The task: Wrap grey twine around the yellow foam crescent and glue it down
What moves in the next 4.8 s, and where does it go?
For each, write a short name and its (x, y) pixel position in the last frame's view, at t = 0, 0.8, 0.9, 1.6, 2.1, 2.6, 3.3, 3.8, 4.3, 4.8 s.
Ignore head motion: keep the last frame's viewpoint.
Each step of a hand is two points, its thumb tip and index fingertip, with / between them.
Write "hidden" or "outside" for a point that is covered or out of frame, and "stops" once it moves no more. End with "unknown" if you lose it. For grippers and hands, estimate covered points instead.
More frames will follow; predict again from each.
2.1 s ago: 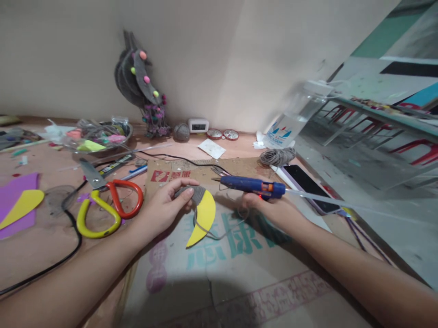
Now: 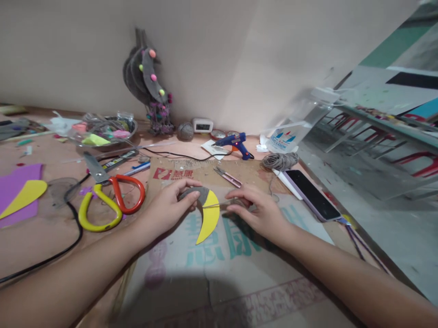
yellow foam crescent partly wrapped in twine: (209, 210) (208, 219) (208, 221) (206, 228) (205, 230) (206, 231) (214, 216) (217, 216) (218, 225) (217, 228)
grey twine strand: (222, 205) (221, 206) (220, 208) (219, 210) (218, 209) (219, 209) (226, 198) (225, 195) (227, 197) (224, 206)
left hand: (198, 192)/(201, 187) (202, 199)/(206, 196) (202, 200)/(207, 198) (203, 204)/(208, 204) (204, 206)/(209, 206) (204, 208)/(210, 208) (203, 197)/(204, 191) (204, 198)/(201, 208) (207, 205)/(203, 213) (209, 208)/(205, 216)
right hand: (229, 207)/(227, 201) (228, 201)/(227, 203) (228, 202)/(227, 204) (226, 204)/(224, 205) (225, 204)/(223, 205) (225, 203)/(224, 204) (235, 199)/(231, 204) (224, 213)/(225, 221) (234, 203)/(229, 190) (225, 207)/(223, 210)

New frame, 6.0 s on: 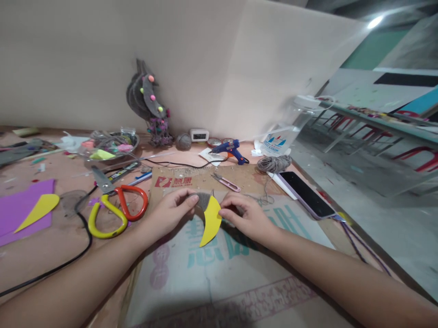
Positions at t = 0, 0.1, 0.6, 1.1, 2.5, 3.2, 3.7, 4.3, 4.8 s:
yellow foam crescent partly wrapped in twine: (211, 214) (212, 213) (214, 201) (211, 194) (210, 196) (206, 195) stops
blue hot glue gun: (229, 149) (229, 149) (229, 149) (229, 149) (235, 148) (249, 201) (240, 211) stops
grey twine strand: (215, 194) (215, 193) (205, 224) stops
left hand: (199, 196)/(198, 204) (199, 197)/(199, 202) (197, 193)/(196, 213) (194, 190)/(197, 197) (196, 190)/(196, 197) (194, 189)/(190, 198) stops
right hand: (219, 210)/(220, 213) (217, 213)/(219, 215) (230, 209)/(227, 210) (237, 189)/(237, 184) (231, 154)/(233, 156) (239, 213)/(239, 208) (228, 223)/(238, 217) (223, 222)/(236, 217) (222, 222)/(237, 218)

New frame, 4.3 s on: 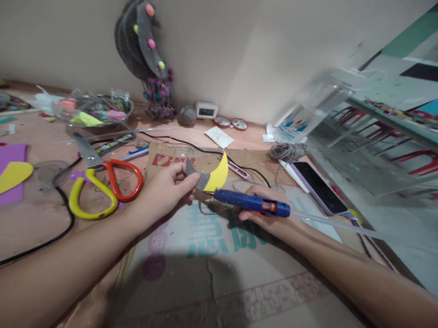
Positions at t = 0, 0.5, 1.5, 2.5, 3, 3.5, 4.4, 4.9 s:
blue hot glue gun: (251, 203) (251, 204) (255, 198) (257, 194) (257, 193) (264, 188) (277, 178) (261, 186)
right hand: (233, 213)/(247, 208) (231, 212)/(248, 209) (235, 207)/(250, 205) (239, 204)/(250, 203) (241, 201)/(250, 201) unknown

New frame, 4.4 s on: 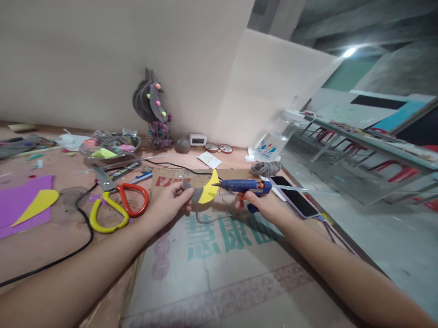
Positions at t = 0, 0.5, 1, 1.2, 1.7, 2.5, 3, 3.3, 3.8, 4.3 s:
yellow foam crescent partly wrapped in twine: (207, 192) (207, 193) (207, 193) (208, 192) (210, 194) (204, 180) (206, 187) (212, 192) (210, 200) (210, 202)
blue hot glue gun: (246, 187) (238, 195) (252, 179) (258, 160) (223, 154) stops
grey twine strand: (207, 220) (207, 220) (207, 220) (207, 220) (207, 220) (203, 209) (200, 212) (208, 206) (214, 198) (219, 195)
left hand: (195, 189)/(191, 195) (196, 189)/(192, 196) (197, 190)/(192, 196) (197, 190)/(193, 195) (200, 190)/(195, 197) (197, 186)/(192, 186) (195, 192)/(195, 185) (206, 209)/(206, 203) (206, 215)/(202, 206) (205, 214)/(198, 208)
right hand: (245, 191)/(240, 204) (233, 201)/(234, 203) (246, 183)/(244, 185) (249, 164)/(245, 164) (223, 158)/(223, 155) (203, 218)/(200, 202) (208, 225)/(202, 225) (215, 208)/(209, 208) (220, 193)/(214, 195) (223, 187)/(222, 190)

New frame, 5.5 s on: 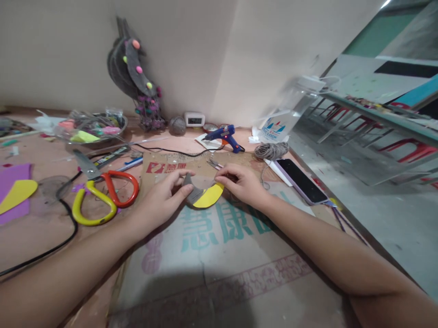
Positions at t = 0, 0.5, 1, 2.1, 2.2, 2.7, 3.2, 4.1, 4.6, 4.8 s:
yellow foam crescent partly wrapped in twine: hidden (207, 202) (206, 198) (207, 201) (206, 194) (208, 185) (209, 182) (211, 185) (211, 185) (207, 187)
grey twine strand: (212, 186) (214, 186) (210, 182) (207, 189) (212, 179) (217, 198) (209, 201) (209, 205) (210, 204) (228, 172)
right hand: (217, 179)/(216, 181) (219, 174)/(218, 176) (217, 178)/(208, 172) (211, 183)/(208, 184) (220, 172)/(213, 174) (213, 180)/(212, 188) (206, 192)/(209, 199) (203, 195)/(208, 204) (206, 195)/(211, 207) (219, 194)/(217, 198)

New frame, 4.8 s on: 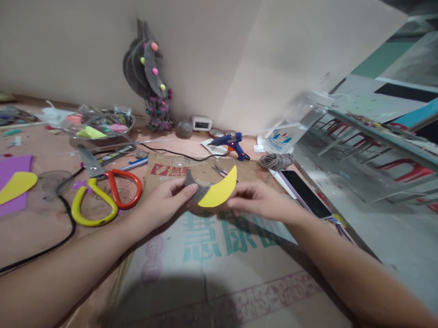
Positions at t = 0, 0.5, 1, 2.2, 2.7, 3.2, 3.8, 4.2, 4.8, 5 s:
yellow foam crescent partly wrapped in twine: (214, 194) (212, 205) (212, 208) (204, 212) (202, 212) (202, 212) (202, 212) (202, 212) (201, 209) (206, 205)
grey twine strand: (223, 210) (223, 210) (223, 210) (223, 210) (223, 210) (223, 210) (223, 210) (223, 210) (223, 210) (215, 198)
small pink thread snips: (221, 171) (224, 174) (256, 148) (210, 201) (208, 202) (208, 203) (207, 202) (207, 203) (223, 203) (228, 202)
left hand: (198, 185)/(200, 194) (199, 189)/(196, 202) (200, 191)/(197, 203) (200, 190)/(189, 203) (200, 191)/(189, 204) (199, 190)/(190, 204) (200, 190)/(191, 204) (200, 190)/(189, 205) (198, 187)/(188, 202) (201, 192)/(194, 203)
right hand: (227, 204)/(223, 207) (228, 177)/(223, 174) (258, 155)/(250, 148) (216, 205)/(214, 196) (214, 207)/(211, 198) (215, 206)/(211, 199) (213, 206)/(211, 197) (214, 206)/(210, 199) (221, 204)/(219, 205) (224, 201)/(222, 205)

